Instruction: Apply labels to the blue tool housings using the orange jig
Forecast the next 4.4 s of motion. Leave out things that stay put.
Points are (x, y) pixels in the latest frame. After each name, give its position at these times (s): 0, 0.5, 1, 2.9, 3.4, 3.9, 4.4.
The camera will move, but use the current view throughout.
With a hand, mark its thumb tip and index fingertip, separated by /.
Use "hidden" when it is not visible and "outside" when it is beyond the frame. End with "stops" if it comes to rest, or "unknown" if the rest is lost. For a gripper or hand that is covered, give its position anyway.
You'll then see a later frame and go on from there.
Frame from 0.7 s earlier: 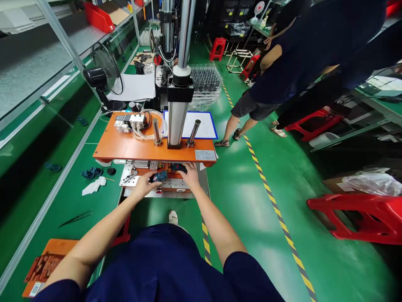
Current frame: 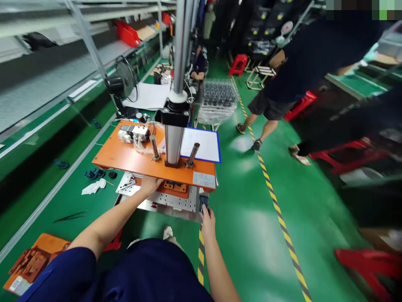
blue tool housing: (166, 186) (174, 183) hidden hidden hidden hidden hidden
blue tool housing: (203, 204) (157, 221) (98, 243) hidden outside stops
blue tool housing: hidden hidden (16, 190) (26, 184) outside (19, 278) (33, 267)
clear hinged jig lid: hidden (58, 282) (58, 282) (58, 282) (58, 282) (63, 277) (74, 276)

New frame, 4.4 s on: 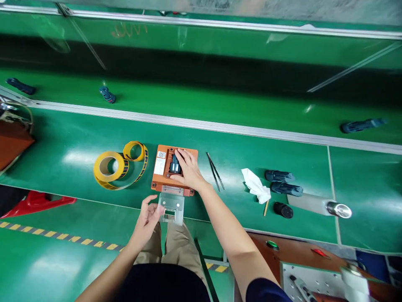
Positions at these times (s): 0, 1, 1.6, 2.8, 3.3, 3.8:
black tweezers: (215, 171) (216, 170) (181, 156) (201, 152) (201, 155) (201, 156)
clear hinged jig lid: (171, 208) (176, 176) stops
left hand: (158, 208)/(157, 197) (150, 154)/(149, 149) (136, 162)/(135, 158) (154, 153)/(145, 143) (172, 191)/(177, 183) (172, 191)/(177, 182)
right hand: (169, 175)/(174, 151) (215, 176)/(219, 172) (169, 160)/(169, 155) (190, 157)/(190, 157) (189, 159)/(188, 159) (188, 160)/(189, 160)

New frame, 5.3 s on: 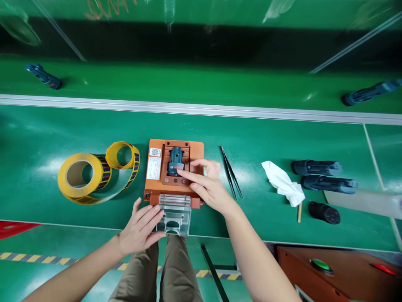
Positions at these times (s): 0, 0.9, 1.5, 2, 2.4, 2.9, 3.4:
blue tool housing: (176, 161) (175, 162) outside hidden hidden hidden hidden
clear hinged jig lid: (174, 218) (173, 220) (184, 270) stops
small dark label with red lettering: (177, 168) (212, 245) hidden hidden hidden hidden hidden
left hand: (161, 230)/(165, 218) (161, 224)/(153, 202) unknown
right hand: (192, 183)/(180, 174) (174, 170)/(180, 156) unknown

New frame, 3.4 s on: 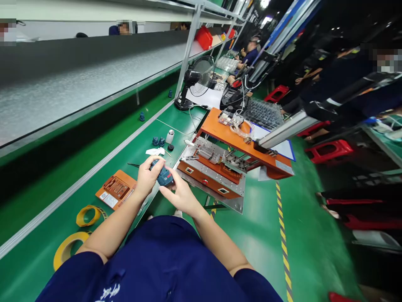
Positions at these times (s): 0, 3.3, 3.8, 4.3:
blue tool housing: (163, 174) hidden (209, 184) (215, 183)

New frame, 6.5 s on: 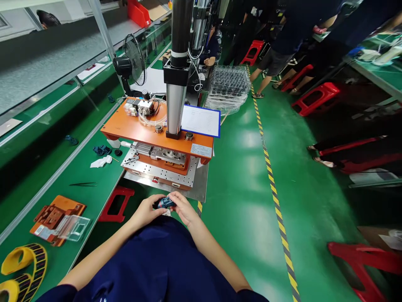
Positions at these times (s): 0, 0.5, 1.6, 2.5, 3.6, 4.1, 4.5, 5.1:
blue tool housing: hidden hidden (173, 158) (196, 180) (158, 206) (40, 221) outside outside
blue tool housing: (165, 203) (167, 203) (149, 177) hidden hidden hidden hidden hidden
left hand: (165, 210)/(166, 197) (168, 209)/(170, 197) (151, 182)/(149, 174) (174, 162)/(173, 158) (145, 200)/(144, 194) (51, 218)/(47, 215) outside outside
right hand: (169, 195)/(169, 198) (172, 195)/(173, 198) (174, 160)/(175, 154) (194, 183)/(199, 182) (157, 204)/(159, 200) (77, 212)/(84, 207) (69, 227)/(74, 227) (60, 170)/(60, 169)

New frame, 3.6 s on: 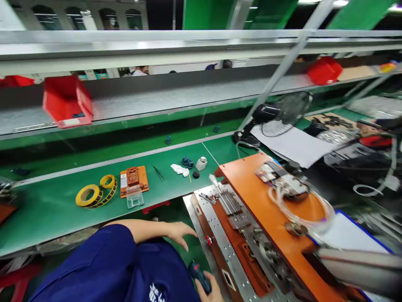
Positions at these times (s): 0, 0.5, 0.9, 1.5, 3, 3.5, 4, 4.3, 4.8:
blue tool housing: (200, 277) (131, 172) (95, 157) (90, 156) stops
blue tool housing: (168, 140) (168, 140) (168, 140) (168, 140) (135, 176) stops
black tweezers: (159, 174) (159, 174) (159, 174) (159, 174) (159, 174) (157, 172) (160, 175) (162, 173) (137, 161)
clear hinged jig lid: (135, 199) (135, 199) (135, 199) (135, 199) (135, 199) (134, 181) (137, 185) stops
left hand: (194, 252)/(195, 240) (135, 177)/(135, 172) (98, 155)/(96, 157) (97, 161)/(93, 160) (126, 198)/(123, 200) (121, 179)/(127, 178) (119, 181)/(118, 178) (116, 172)/(118, 168) (110, 178)/(109, 178)
right hand: (200, 271)/(202, 267) (149, 194)/(153, 193) (136, 195)/(137, 196) (158, 150)/(159, 149) (133, 181)/(131, 169) (155, 175)/(159, 172) (159, 178)/(163, 177) (161, 177)/(164, 178) (132, 167)/(133, 167)

